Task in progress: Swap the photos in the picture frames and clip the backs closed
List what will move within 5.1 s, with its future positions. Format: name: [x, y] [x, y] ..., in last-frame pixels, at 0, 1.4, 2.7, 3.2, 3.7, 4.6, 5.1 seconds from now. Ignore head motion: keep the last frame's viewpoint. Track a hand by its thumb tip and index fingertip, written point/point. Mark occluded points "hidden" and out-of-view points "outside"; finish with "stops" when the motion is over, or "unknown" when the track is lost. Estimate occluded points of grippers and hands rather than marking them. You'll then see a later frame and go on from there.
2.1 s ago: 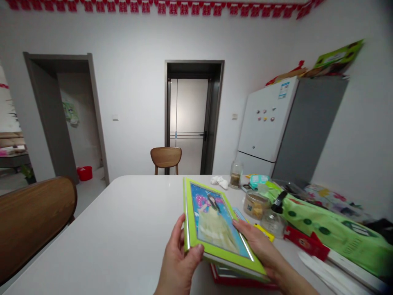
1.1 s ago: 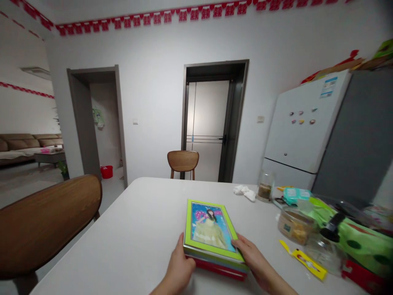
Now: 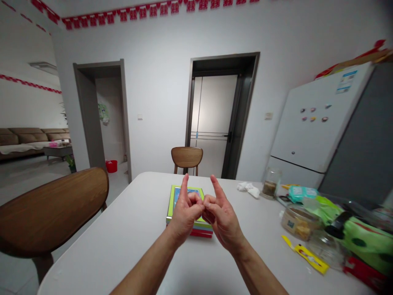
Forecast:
green picture frame: [184, 203] [212, 210] outside [191, 290] [191, 290] [191, 291] [192, 287]
brown backing board with stand: hidden hidden [197, 293] [193, 290] [192, 291] [190, 289] [192, 286]
photo of woman in yellow dress: [183, 198] [209, 208] hidden hidden hidden hidden hidden
left hand: [208, 205]/[188, 176] [204, 233]/[196, 218] [166, 282]/[162, 252] [164, 290]/[165, 256] unknown
right hand: [205, 201]/[212, 177] [233, 222]/[233, 217] outside [219, 280]/[213, 271] [209, 294]/[202, 282] outside/[177, 294] [175, 273]/[172, 280]

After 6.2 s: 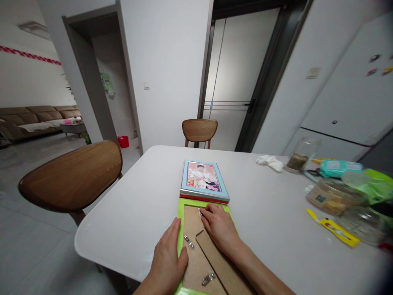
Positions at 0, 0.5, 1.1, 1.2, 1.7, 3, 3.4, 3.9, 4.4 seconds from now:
green picture frame: [209, 248] [215, 250] [220, 251] [221, 252] [223, 250] [239, 252] [246, 250] [244, 250] [243, 249]
brown backing board with stand: [208, 248] [214, 249] [220, 249] [220, 245] [159, 239] stops
photo of woman in yellow dress: hidden hidden hidden hidden [223, 250] [213, 225] [202, 246] stops
left hand: [180, 249]/[180, 220] [186, 249]/[184, 220] [196, 246]/[192, 228] [200, 242]/[198, 231] [153, 224]/[154, 217] [209, 250]/[202, 208] [175, 250]/[170, 220] [183, 266]/[188, 235] [190, 289]/[208, 256]
right hand: [203, 215]/[200, 214] [210, 217]/[205, 210] [228, 251]/[219, 239] [225, 250]/[218, 239] [238, 235]/[239, 219] [259, 236]/[263, 219] [263, 228]/[263, 220] [262, 232]/[262, 222] [251, 239]/[249, 227]

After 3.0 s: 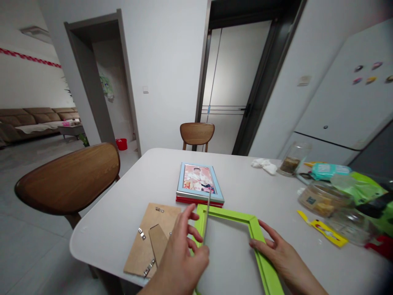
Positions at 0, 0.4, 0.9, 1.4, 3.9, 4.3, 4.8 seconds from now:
brown backing board with stand: [155, 240] [155, 240] [155, 240] [155, 240] [159, 241] [173, 243] [233, 252]
photo of woman in yellow dress: [207, 225] [197, 247] [198, 247] [199, 247] hidden hidden hidden
left hand: [201, 248]/[196, 208] [170, 250]/[166, 221] [177, 266]/[182, 235] [184, 289]/[202, 256] [136, 281]/[146, 247] [164, 283]/[162, 242] outside/[226, 269]
right hand: [250, 236]/[255, 220] [256, 229]/[257, 222] [255, 233]/[256, 224] [244, 239]/[242, 228] [167, 283]/[168, 245] [197, 285]/[182, 251] unknown

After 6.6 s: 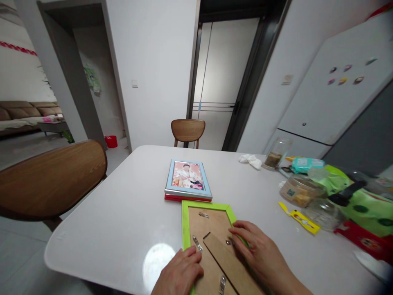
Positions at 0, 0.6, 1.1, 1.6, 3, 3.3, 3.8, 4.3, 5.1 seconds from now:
green picture frame: [215, 248] [219, 241] [221, 260] [220, 261] [216, 254] [215, 254] [211, 256] [213, 252] [204, 251]
brown backing board with stand: [215, 249] [214, 242] [217, 256] [218, 257] [214, 252] [211, 255] [210, 263] [212, 257] [206, 274]
left hand: outside/[204, 276] [206, 289]/[203, 286] outside outside outside outside outside outside outside
right hand: [234, 234]/[228, 232] [204, 208]/[207, 212] [204, 223]/[204, 225] [194, 256]/[192, 257] [192, 244]/[190, 246] [188, 252]/[188, 256] outside outside [241, 269]/[241, 245]

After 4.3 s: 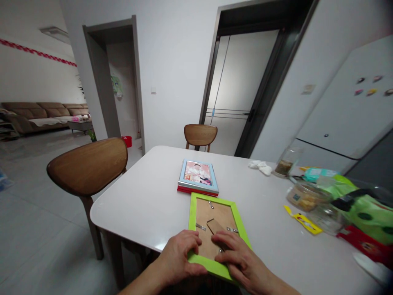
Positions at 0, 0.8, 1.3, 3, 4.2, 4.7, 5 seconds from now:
green picture frame: [216, 231] [209, 229] [222, 227] [276, 235] stops
light blue picture frame: [198, 175] [198, 175] [198, 175] [198, 175] [202, 205] [200, 245] [199, 275]
brown backing board with stand: [216, 229] [210, 241] hidden hidden hidden hidden [197, 289]
left hand: [206, 278]/[200, 258] [207, 289]/[212, 263] outside/[232, 289] [183, 184]/[178, 178] [193, 227]/[190, 210] unknown
right hand: [230, 263]/[215, 263] [238, 240]/[241, 227] [231, 274]/[216, 260] [215, 183]/[215, 182] [217, 212]/[226, 191] unknown

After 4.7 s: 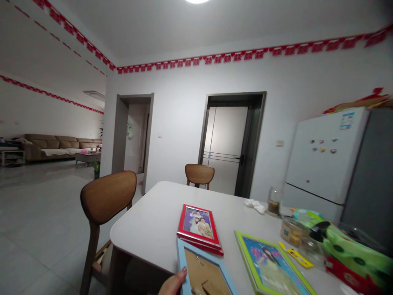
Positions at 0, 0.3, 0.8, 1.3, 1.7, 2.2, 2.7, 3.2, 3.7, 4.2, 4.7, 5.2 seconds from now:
light blue picture frame: [208, 252] [209, 278] [207, 285] [209, 287] [209, 289] [208, 287] [207, 288] [207, 284] [208, 275] [205, 268] [209, 290] [208, 275]
brown backing board with stand: hidden [210, 279] [207, 285] [208, 288] [209, 289] [208, 288] [208, 289] [207, 284] [208, 274] [205, 267] [201, 259] [160, 247]

